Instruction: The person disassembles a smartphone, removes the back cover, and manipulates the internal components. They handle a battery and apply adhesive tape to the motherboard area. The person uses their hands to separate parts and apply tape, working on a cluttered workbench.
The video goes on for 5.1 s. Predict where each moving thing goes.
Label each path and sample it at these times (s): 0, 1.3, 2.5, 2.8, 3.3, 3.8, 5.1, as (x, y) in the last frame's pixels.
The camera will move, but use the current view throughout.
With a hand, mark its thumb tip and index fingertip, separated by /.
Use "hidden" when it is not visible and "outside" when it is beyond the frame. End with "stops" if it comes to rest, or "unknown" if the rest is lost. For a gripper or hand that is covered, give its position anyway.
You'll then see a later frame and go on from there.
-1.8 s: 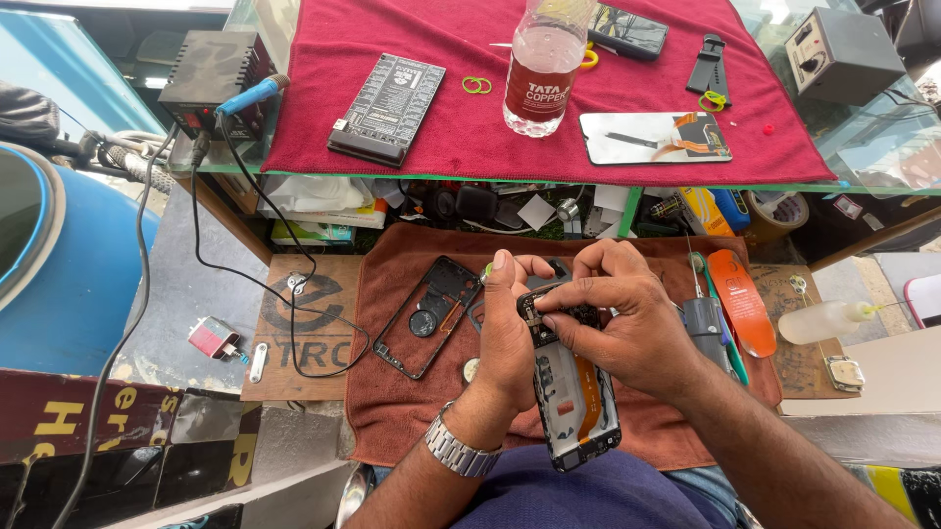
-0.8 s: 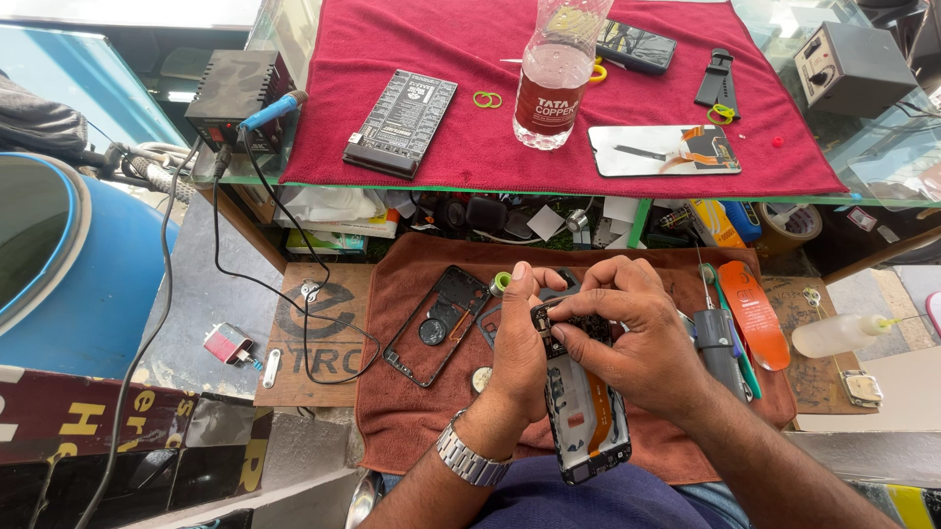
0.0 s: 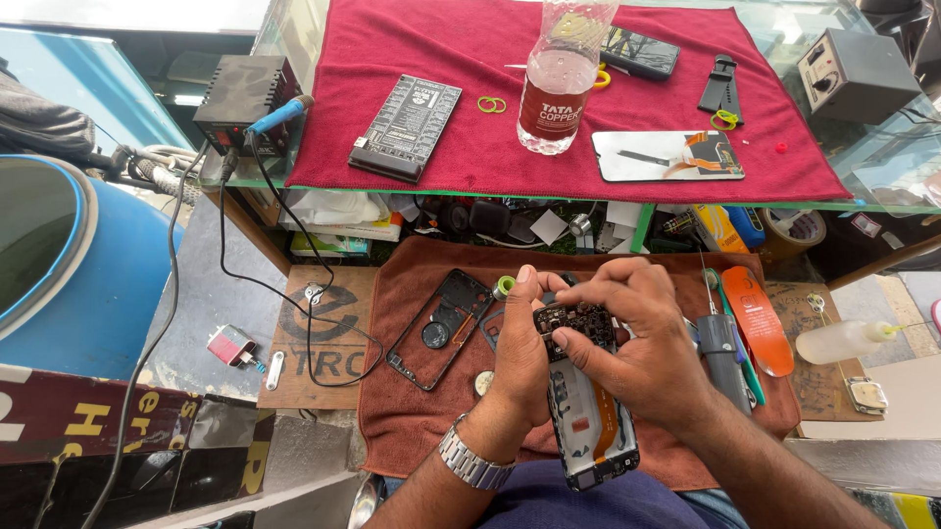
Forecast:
smartphone chassis with motherboard: (585, 395) (587, 391) (578, 376) (576, 370) (589, 357) (637, 330) (639, 346)
left hand: (519, 266)/(564, 289) (527, 281)/(562, 292) (518, 280)/(548, 289) (523, 281)/(545, 287) (531, 287)/(556, 281) (568, 312)/(568, 279) (593, 314)/(575, 299)
right hand: (561, 342)/(566, 303) (573, 337)/(587, 267) (551, 422)/(573, 293) (557, 421)/(568, 299) (571, 408)/(574, 318) (592, 374)/(616, 300) (597, 378)/(611, 310)

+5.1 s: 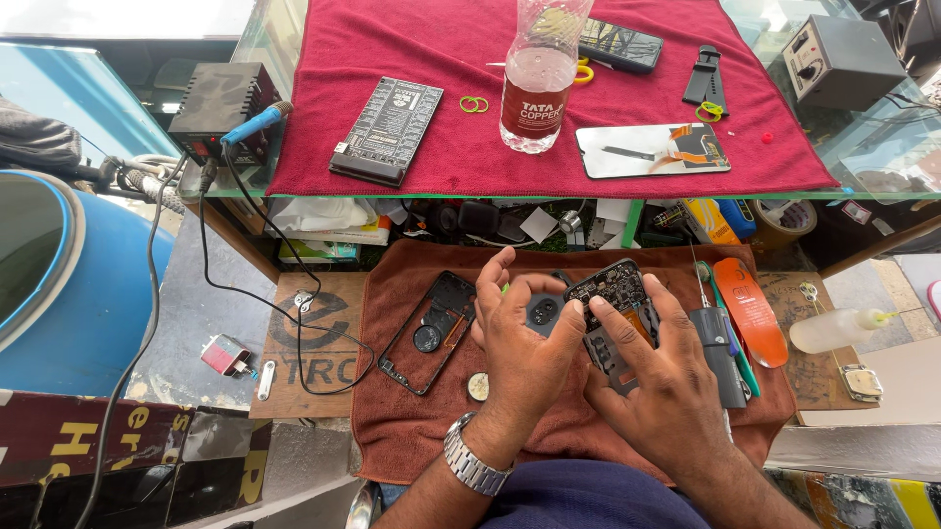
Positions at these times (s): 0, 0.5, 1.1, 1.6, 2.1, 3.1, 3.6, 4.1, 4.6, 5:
smartphone chassis with motherboard: (626, 341) (629, 368) (670, 430) (570, 333) (335, 267) (550, 341) stops
left hand: (579, 310)/(562, 296) (548, 298)/(551, 249) (616, 461)/(670, 353) (532, 335)/(568, 261) (261, 299)/(313, 227) (544, 286)/(575, 308) (563, 308)/(578, 334) (554, 300)/(570, 340) (553, 298)/(571, 339) (557, 292)/(576, 321)
right hand: (586, 374)/(597, 305) (640, 418)/(618, 316) (743, 410)/(612, 405) (648, 347)/(560, 333) (595, 351)/(585, 353) (611, 180)/(620, 160) (603, 156)/(610, 138) (606, 159)/(611, 137) stops

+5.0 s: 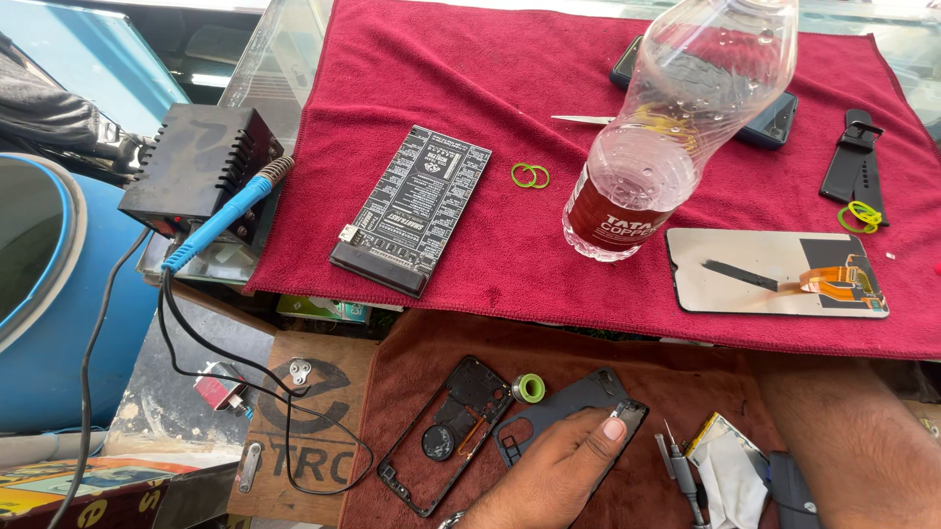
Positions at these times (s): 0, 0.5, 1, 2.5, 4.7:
smartphone chassis with motherboard: (604, 470) (620, 483) outside (315, 422) hidden
left hand: (617, 416)/(631, 434) (632, 430)/(646, 464) (643, 461)/(675, 508) (169, 474)/(296, 351) unknown
right hand: (689, 212)/(697, 179) (701, 238)/(709, 200) (703, 402)/(732, 359) (625, 489)/(619, 493) (644, 484)/(641, 504)

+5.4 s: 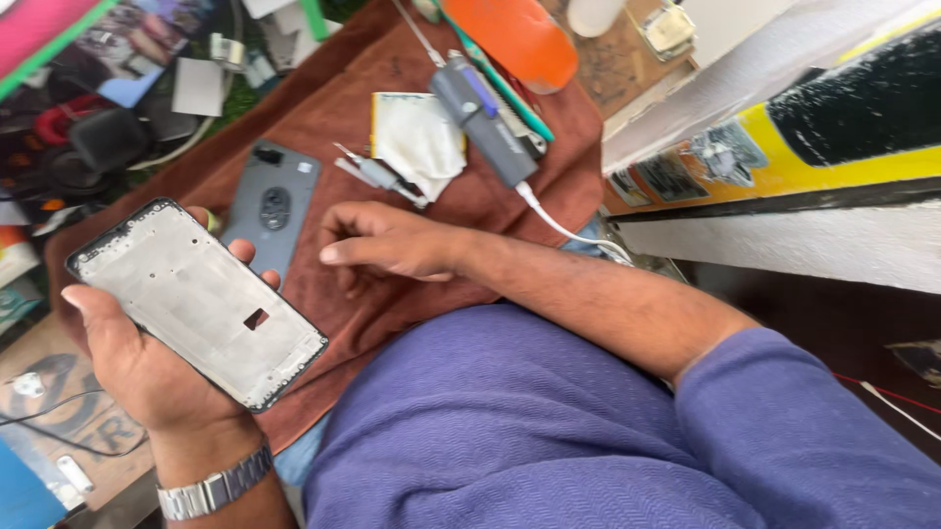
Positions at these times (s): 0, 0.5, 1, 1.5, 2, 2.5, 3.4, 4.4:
smartphone chassis with motherboard: (198, 303) (253, 279) (296, 290) (304, 284) (297, 283) (323, 284) (314, 273) (325, 265)
crimson microfiber towel: (29, 26) (29, 26) outside outside outside outside hidden hidden
left hand: (52, 300)/(165, 224) (137, 248)/(234, 202) (193, 253)/(284, 210) (203, 242)/(292, 205) (203, 259)/(293, 219) (239, 263)/(319, 225) (229, 249)/(311, 213) (247, 238)/(327, 208)
right hand: (325, 254)/(327, 254) (308, 221)/(313, 208) outside outside outside outside outside unknown

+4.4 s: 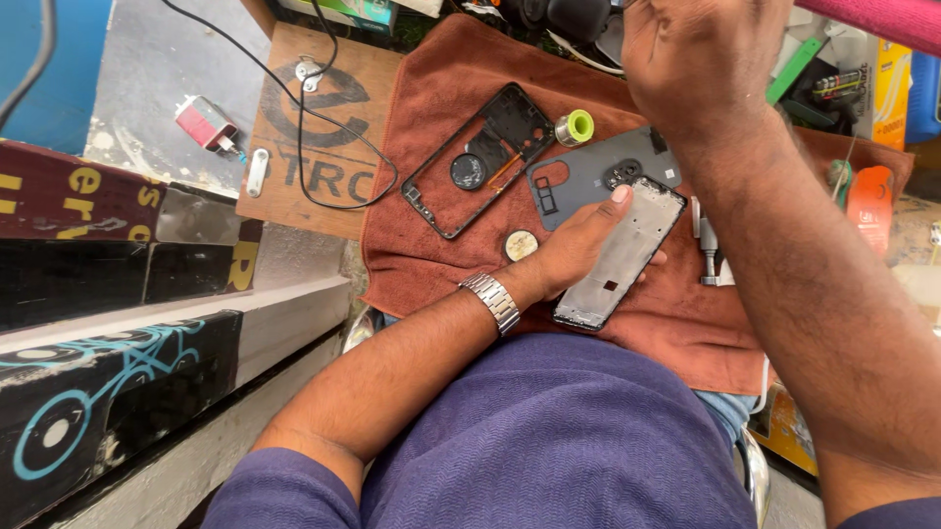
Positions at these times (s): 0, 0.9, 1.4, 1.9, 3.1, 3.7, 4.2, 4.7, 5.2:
smartphone chassis with motherboard: (622, 256) (574, 178) (553, 85) (688, 217) (677, 229) (675, 223) (686, 248) (665, 205) (676, 203)
phone display panel with orange flex cable: hidden hidden hidden hidden outside (770, 261) (939, 273) (747, 270) (746, 269)
left hand: (622, 186)/(664, 223) (538, 97)/(626, 95) (448, 18)/outside (649, 117)/(746, 138) (649, 125)/(735, 154) (639, 134)/(717, 161) (669, 144)/(750, 169) (623, 124)/(703, 118) (643, 123)/(723, 112)

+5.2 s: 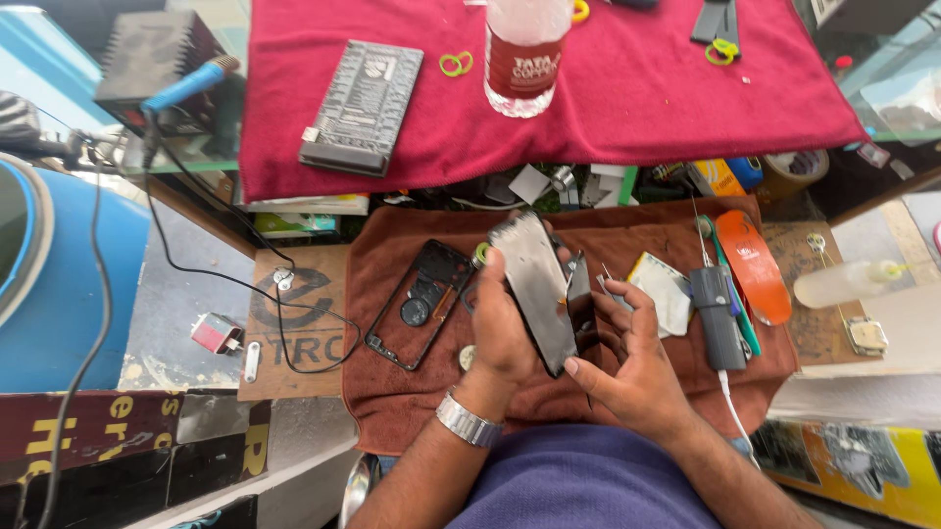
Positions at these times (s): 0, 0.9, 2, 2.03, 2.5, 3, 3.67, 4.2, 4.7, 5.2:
smartphone chassis with motherboard: (535, 291) (540, 294) (564, 316) stops
phone display panel with orange flex cable: (582, 320) (578, 324) (586, 299) (585, 297) (590, 299) (589, 302) (586, 304) (586, 301) (584, 302) (577, 305)
left hand: (488, 250)/(540, 228) (499, 259)/(530, 224) (546, 276)/(570, 240) (546, 276)/(571, 242) (555, 279)/(580, 244) (557, 283)/(583, 249) stops
right hand: (572, 367)/(608, 283) (568, 371)/(614, 289) (572, 357)/(623, 287) (572, 357)/(623, 287) (576, 350)/(630, 281) (573, 350)/(626, 283) (571, 351)/(622, 286) (572, 351)/(622, 286) (570, 351)/(615, 289) (559, 356)/(597, 294)

